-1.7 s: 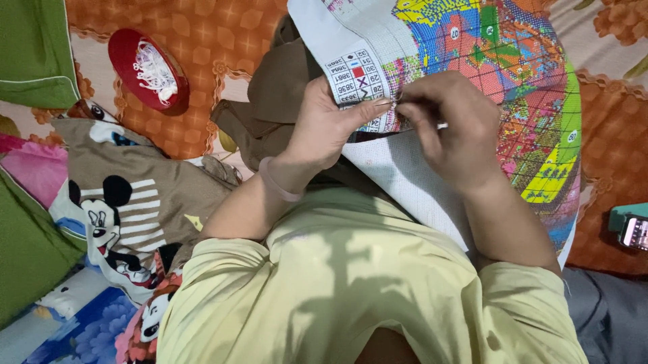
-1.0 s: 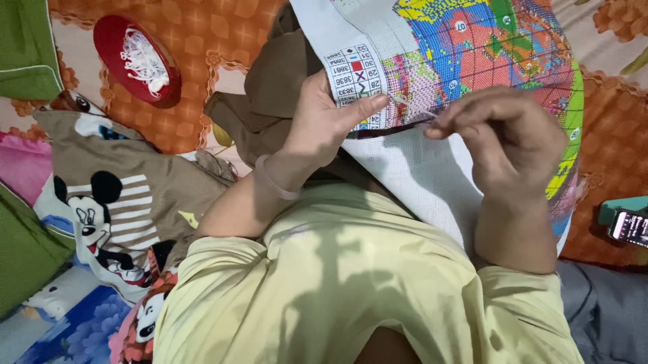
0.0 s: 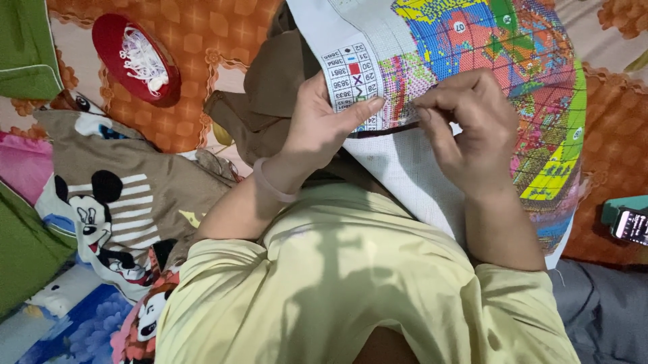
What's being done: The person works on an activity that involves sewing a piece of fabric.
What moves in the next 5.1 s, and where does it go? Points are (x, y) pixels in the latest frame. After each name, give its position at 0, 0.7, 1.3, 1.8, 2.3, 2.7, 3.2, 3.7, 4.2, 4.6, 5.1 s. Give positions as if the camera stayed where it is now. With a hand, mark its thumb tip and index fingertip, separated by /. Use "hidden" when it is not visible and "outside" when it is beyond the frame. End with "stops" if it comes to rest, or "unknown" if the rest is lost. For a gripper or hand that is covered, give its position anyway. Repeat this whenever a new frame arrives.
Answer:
colorful printed cross-stitch fabric: (492, 73) (492, 73) (483, 84) (480, 86) (480, 87) (481, 87) (493, 85) (455, 104) (460, 93) (499, 73) (502, 71)
sewing needle with white thread: (413, 106) (399, 99) (398, 106) (393, 109) (394, 110) (395, 112) (390, 104) (414, 81) (457, 57) (399, 103) (398, 97)
right hand: (421, 100)/(419, 99) (420, 104)/(410, 94) (402, 109)/(408, 101) (396, 113)/(402, 108) (402, 110)/(405, 109) (400, 110)/(405, 108) (402, 95)/(406, 88) (452, 40)/(457, 41) (522, 18)/(521, 25) (427, 91)/(413, 90) (425, 90)/(408, 88)

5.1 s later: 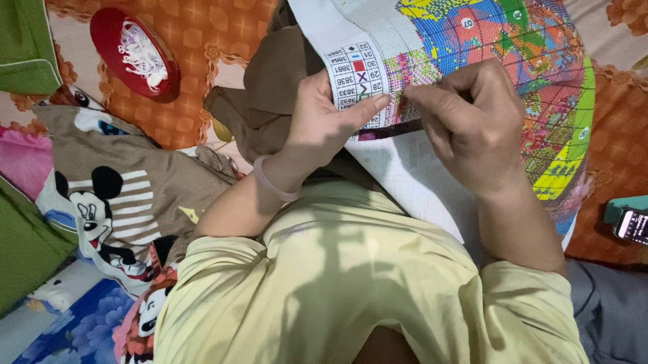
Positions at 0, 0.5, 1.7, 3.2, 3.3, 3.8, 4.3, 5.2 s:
colorful printed cross-stitch fabric: (508, 69) (506, 68) (506, 70) (485, 89) (481, 91) (476, 87) (503, 97) (481, 93)
sewing needle with white thread: (402, 94) (404, 94) (403, 102) hidden hidden (383, 153) (423, 139) (415, 115)
left hand: (387, 98)/(383, 82) (388, 99)/(385, 84) (390, 100)/(387, 81) (386, 103)/(385, 82) (386, 102)/(387, 85) (374, 93)/(370, 84) (428, 120)/(415, 96) (375, 113)/(379, 96)
right hand: (429, 87)/(412, 86) (426, 81)/(415, 87) (418, 94)/(416, 93) (393, 104)/(386, 112) (377, 109)/(381, 126) (389, 186)/(379, 174) (427, 169)/(420, 167) (429, 131)/(423, 135)

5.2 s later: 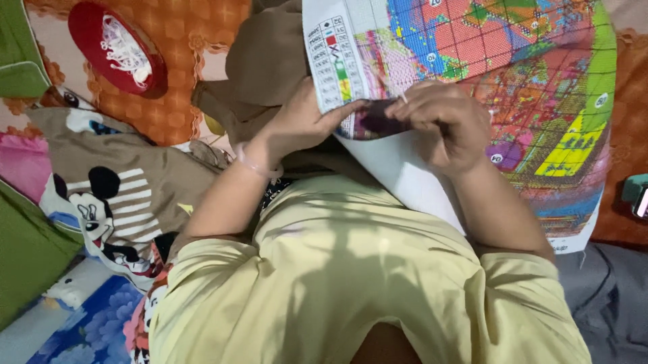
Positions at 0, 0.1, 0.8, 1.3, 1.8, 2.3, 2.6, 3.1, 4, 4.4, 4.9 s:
colorful printed cross-stitch fabric: (476, 71) (466, 68) (443, 70) (443, 79) (454, 82) (447, 75) (438, 58) (433, 69) (458, 50) stops
sewing needle with white thread: (403, 99) (388, 111) (331, 100) (344, 106) (375, 82) (383, 79) (398, 77) (386, 100) (362, 61) stops
left hand: (363, 99)/(368, 80) (349, 104)/(358, 88) (321, 51)/(322, 29) (338, 12)/(331, 9) (334, 11)/(341, 8) (325, 55)/(334, 35) (333, 60)/(325, 39) (334, 57)/(325, 35) (341, 59)/(332, 35) stops
right hand: (418, 117)/(412, 120) (393, 124)/(391, 132) (341, 103)/(339, 103) (350, 123)/(346, 122) (386, 98)/(378, 103) (398, 102)/(392, 97) (431, 85)/(432, 84) (410, 118)/(405, 118) (384, 61)/(372, 51) (389, 71)/(372, 54) (380, 66)/(369, 56)

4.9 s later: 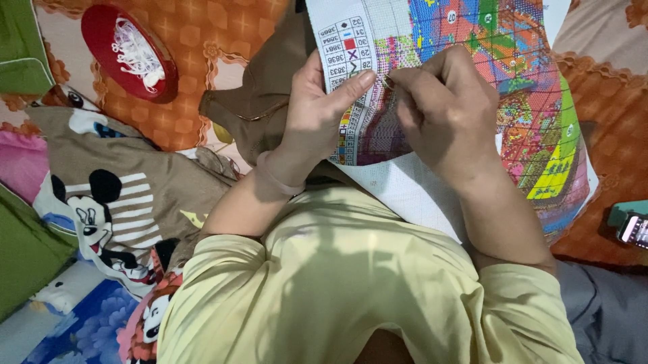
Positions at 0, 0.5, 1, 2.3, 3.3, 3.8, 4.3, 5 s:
colorful printed cross-stitch fabric: (490, 73) (507, 76) (533, 96) (526, 94) (489, 111) (507, 100) (499, 101) (509, 94)
sewing needle with white thread: (387, 78) (412, 86) (438, 100) (438, 99) (450, 75) (485, 63) (489, 58) (495, 56)
left hand: (371, 74)/(362, 50) (400, 60)/(415, 71) (429, 73)/(432, 69) (435, 77)/(431, 62) (421, 81)/(418, 63) (422, 88)/(417, 68) (423, 88)/(417, 75) (422, 87)/(418, 76)
right hand: (405, 80)/(397, 71) (423, 84)/(426, 83) (445, 100)/(450, 97) (449, 95)/(449, 95) (484, 48)/(485, 53) (551, 31)/(547, 36) (558, 23)/(548, 32) (554, 42)/(559, 48)

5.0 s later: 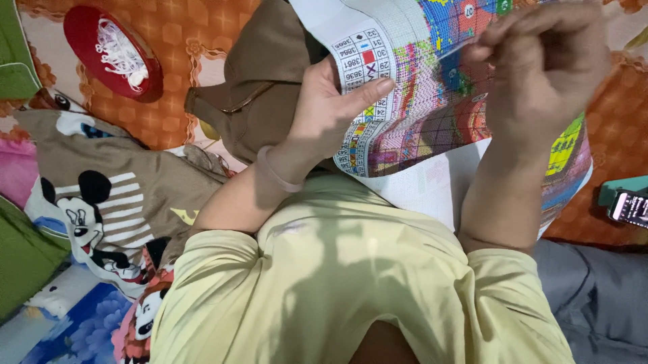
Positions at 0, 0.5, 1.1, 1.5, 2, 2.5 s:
colorful printed cross-stitch fabric: (474, 85) (512, 62) (513, 61) (512, 59) stops
sewing needle with white thread: (458, 49) (401, 86) (401, 84) (404, 87) (409, 89) (410, 89)
right hand: (511, 31)/(518, 37) (428, 83)/(410, 80) (421, 82)/(412, 76) (420, 77)/(418, 76) stops

